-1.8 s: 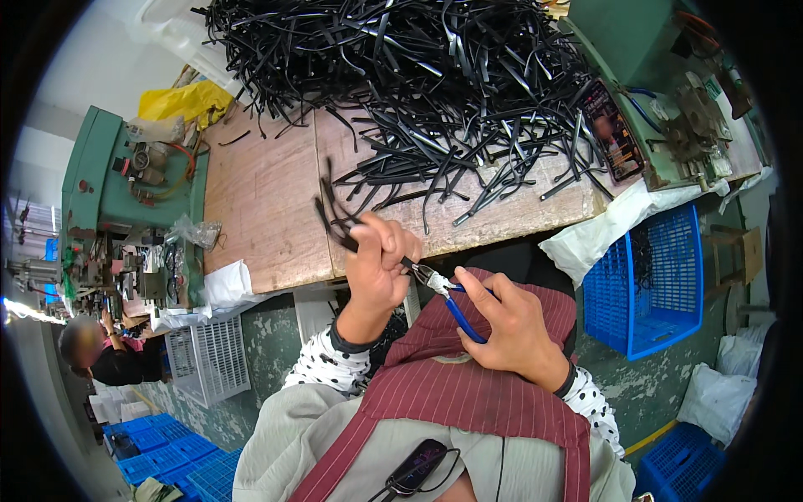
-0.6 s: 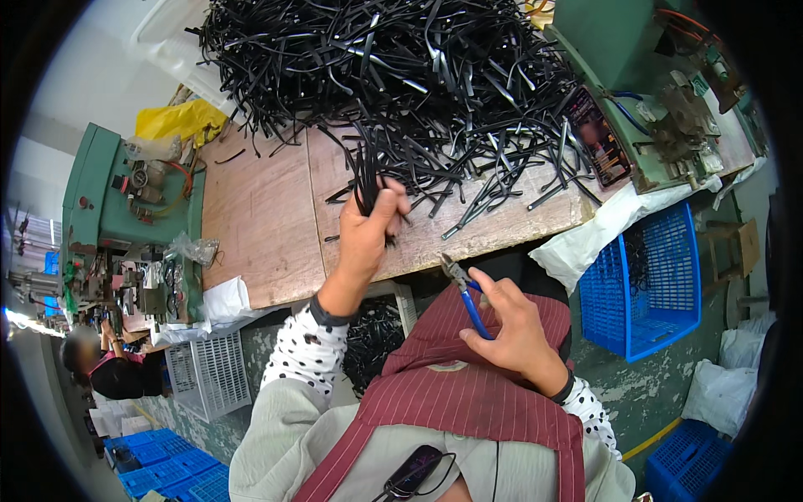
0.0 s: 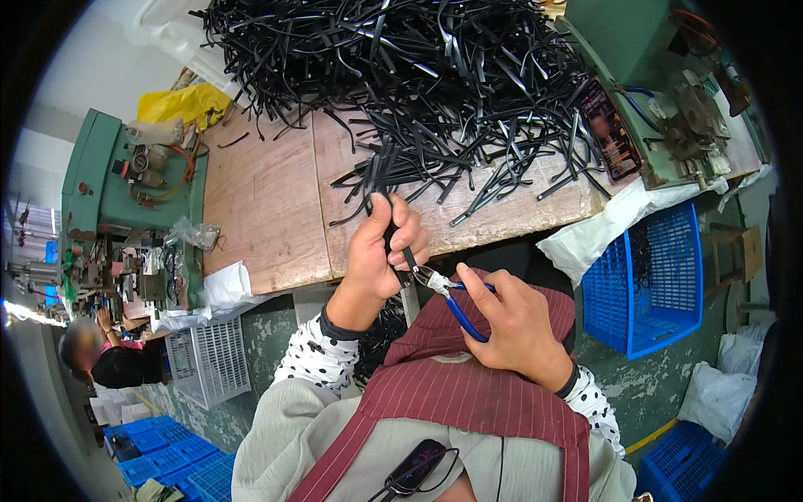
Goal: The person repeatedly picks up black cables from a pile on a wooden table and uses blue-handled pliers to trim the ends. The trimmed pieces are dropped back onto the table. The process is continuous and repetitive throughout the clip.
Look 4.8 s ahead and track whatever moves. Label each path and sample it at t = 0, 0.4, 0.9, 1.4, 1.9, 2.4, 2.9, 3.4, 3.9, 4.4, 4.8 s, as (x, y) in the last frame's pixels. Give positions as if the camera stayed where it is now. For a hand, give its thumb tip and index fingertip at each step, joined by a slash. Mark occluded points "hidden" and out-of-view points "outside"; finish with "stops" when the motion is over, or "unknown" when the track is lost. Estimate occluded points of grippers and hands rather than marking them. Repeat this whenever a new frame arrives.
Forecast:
blue-handled pliers: (448, 294) (452, 290) (462, 286) (470, 279) (469, 280) (451, 291) (453, 288) (460, 285) (467, 287) (463, 281) (455, 295)
bunch of black cables: (385, 213) (368, 274) (426, 152) (395, 165) (380, 203) (388, 208) (355, 253) (375, 221) (429, 190) (379, 203) (399, 211)
left hand: (371, 192)/(395, 220) (380, 280)/(397, 258) (447, 156)/(436, 160) (425, 166)/(434, 157) (407, 210)/(415, 184) (396, 206)/(419, 210) (376, 244)/(387, 233) (395, 211)/(405, 209) (436, 205)/(422, 200) (390, 201)/(405, 212) (389, 194)/(412, 226)
right hand: (472, 326)/(463, 266) (462, 338)/(458, 270) (465, 331)/(469, 268) (468, 329)/(478, 264) (469, 324)/(479, 258) (473, 323)/(466, 263) (464, 332)/(465, 266) (466, 333)/(466, 270) (469, 337)/(477, 268) (474, 319)/(478, 257) (476, 324)/(469, 264)

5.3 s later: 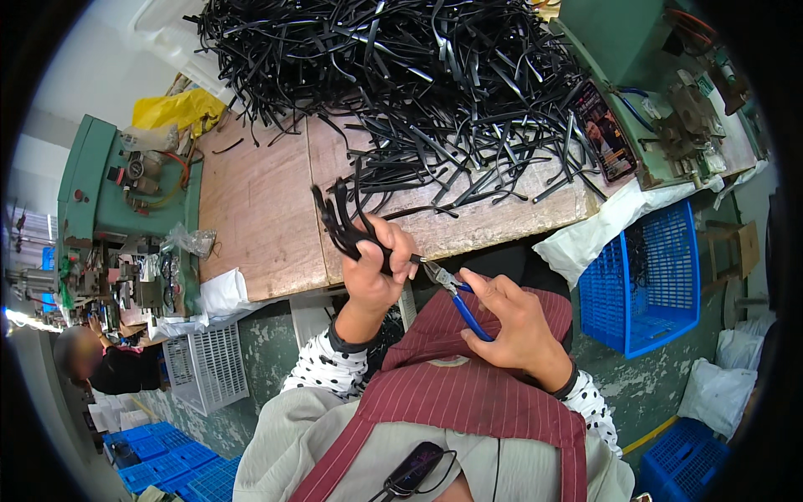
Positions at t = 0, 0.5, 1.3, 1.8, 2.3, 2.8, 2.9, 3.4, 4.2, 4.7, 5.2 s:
blue-handled pliers: (454, 291) (458, 291) (471, 284) (473, 283) (447, 301) (452, 296) (452, 297) (464, 294) (449, 291) (439, 300) (444, 295)
bunch of black cables: (355, 238) (363, 248) (398, 206) (374, 210) (398, 227) (371, 267) (375, 263) (423, 158) (367, 227) (388, 235) (369, 269)
left hand: (359, 246)/(389, 241) (378, 255)/(397, 246) (400, 215)/(392, 200) (383, 209)/(395, 221) (378, 200)/(408, 236) (389, 277)/(401, 259) (390, 266)/(403, 257) (422, 167)/(422, 157) (357, 197)/(377, 214) (385, 214)/(403, 240) (393, 269)/(398, 260)
right hand: (467, 334)/(464, 272) (466, 339)/(464, 275) (468, 335)/(474, 270) (462, 327)/(474, 268) (465, 322)/(436, 286) (456, 336)/(445, 274) (457, 335)/(447, 273) (462, 333)/(467, 265) (453, 335)/(459, 264) (459, 332)/(449, 272) (451, 347)/(447, 278)

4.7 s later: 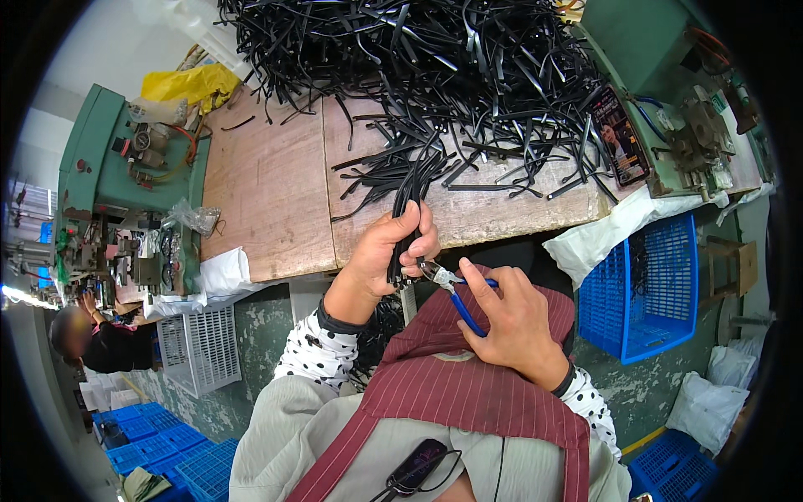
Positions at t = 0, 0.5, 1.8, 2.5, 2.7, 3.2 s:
blue-handled pliers: (452, 289) (457, 285) (479, 272) (451, 293) (458, 287) (463, 289)
bunch of black cables: (405, 220) (386, 252) (382, 190) (401, 211) (375, 213) (368, 238)
left hand: (405, 197)/(420, 226) (412, 253)/(415, 245) (399, 186)/(397, 185) (388, 190)/(410, 219) (365, 206)/(396, 220) (386, 239)/(398, 237)
right hand: (468, 323)/(465, 261) (460, 338)/(461, 268) (470, 321)/(485, 251) (472, 320)/(464, 263) (476, 321)/(470, 261) (469, 332)/(466, 268)

